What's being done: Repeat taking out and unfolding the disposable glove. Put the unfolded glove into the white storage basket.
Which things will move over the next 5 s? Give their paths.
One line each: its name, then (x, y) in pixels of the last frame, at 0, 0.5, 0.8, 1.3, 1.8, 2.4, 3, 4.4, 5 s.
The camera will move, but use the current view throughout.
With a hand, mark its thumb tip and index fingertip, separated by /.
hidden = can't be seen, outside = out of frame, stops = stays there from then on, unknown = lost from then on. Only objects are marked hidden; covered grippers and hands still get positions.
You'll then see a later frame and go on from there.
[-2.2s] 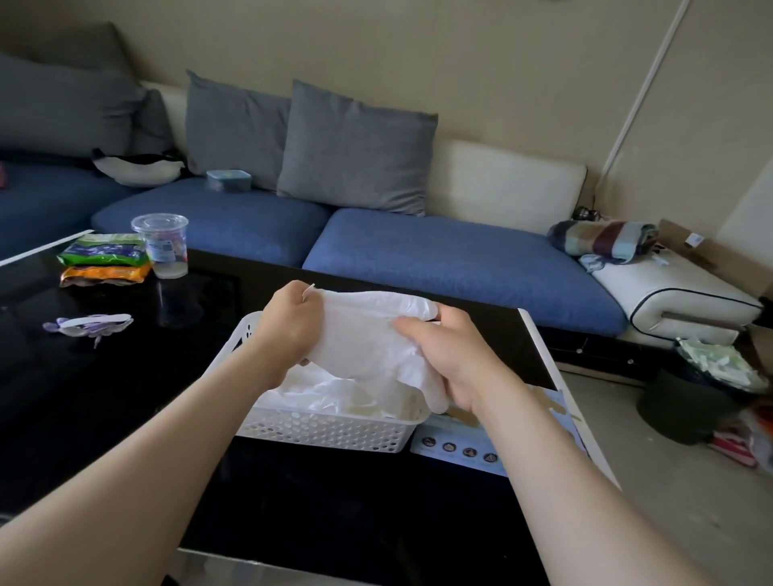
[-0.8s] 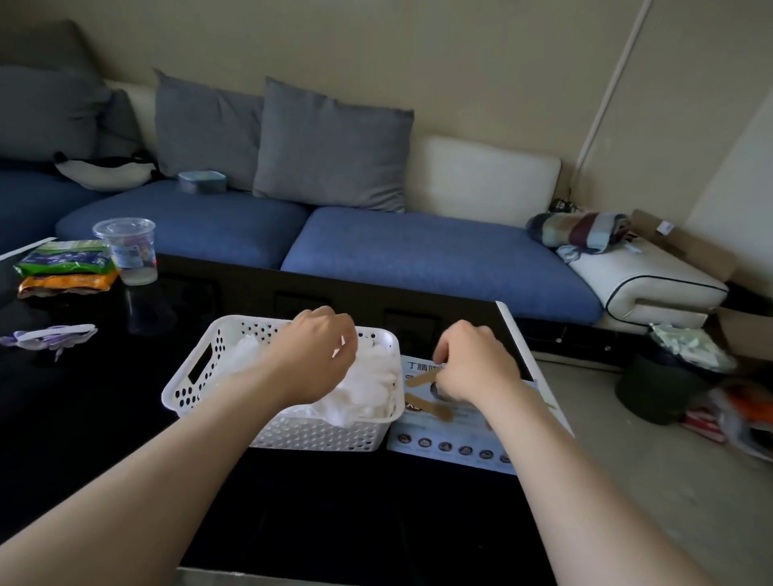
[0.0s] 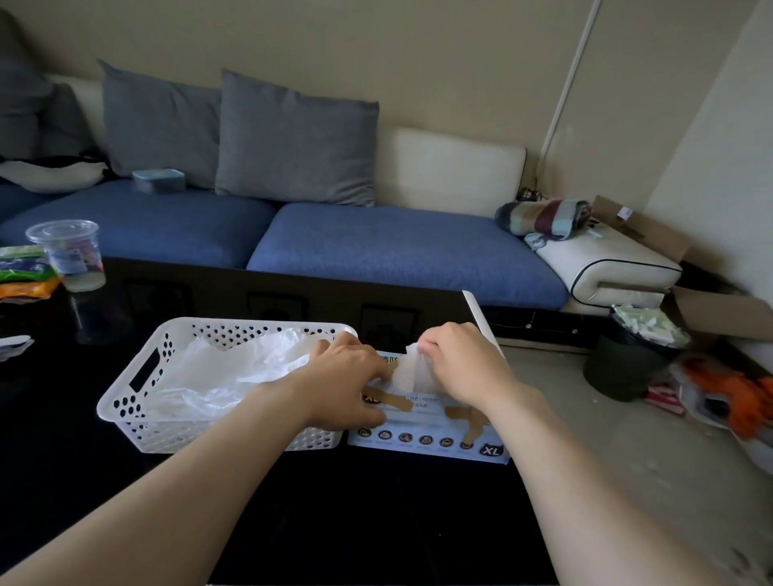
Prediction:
white disposable glove: (413, 371) (418, 353) (425, 360) (420, 357) (401, 337) (346, 357) (280, 343) hidden hidden
white disposable glove: hidden hidden hidden hidden hidden hidden hidden (401, 366) (417, 366)
left hand: (388, 410)/(391, 380) (397, 382)/(384, 383) (410, 360)/(395, 358) (387, 345)/(377, 348) (366, 274)/(373, 276) (338, 263)/(339, 276) (212, 285)/(211, 296) (350, 348)/(341, 362) (391, 360)/(392, 362)
right hand: (432, 343)/(434, 368) (442, 299)/(441, 316) (436, 299)/(440, 330) (446, 297)/(459, 317) (445, 307)/(451, 275) (377, 331)/(397, 336) (312, 325)/(319, 334) (417, 375)/(411, 368) (438, 341)/(430, 356)

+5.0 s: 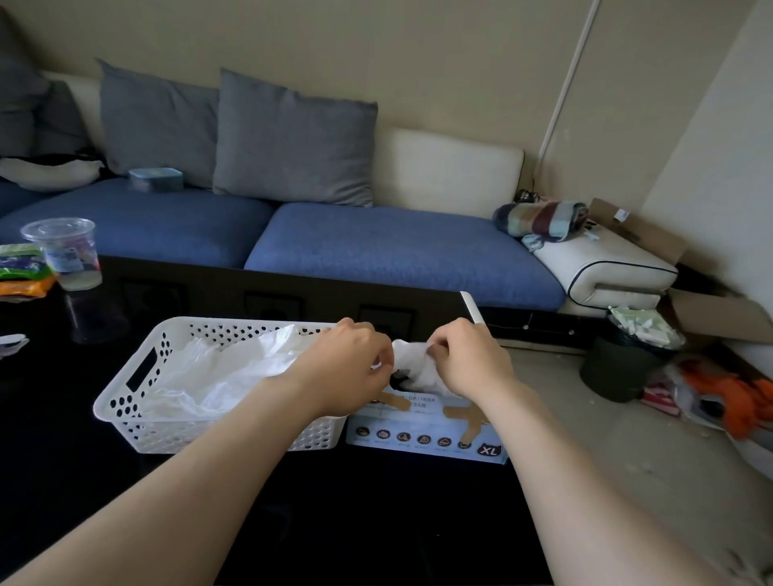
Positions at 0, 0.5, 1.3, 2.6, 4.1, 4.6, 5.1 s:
white disposable glove: (415, 366) (433, 339) (405, 358) (276, 354) (296, 374) hidden hidden
light blue glove box: (428, 411) (428, 411) (428, 411) (428, 411) (428, 411) (430, 404) (455, 353)
left hand: (390, 360)/(392, 363) (419, 354)/(406, 355) (370, 287)/(381, 298) (207, 306)/(203, 309) (306, 378)/(280, 350) (367, 363)/(366, 349) (411, 393)/(407, 302)
right hand: (437, 341)/(429, 357) (458, 309)/(468, 341) (434, 329)/(442, 284) (303, 311)/(305, 329) (310, 371)/(311, 350) (456, 375)/(436, 349) (498, 330)/(481, 300)

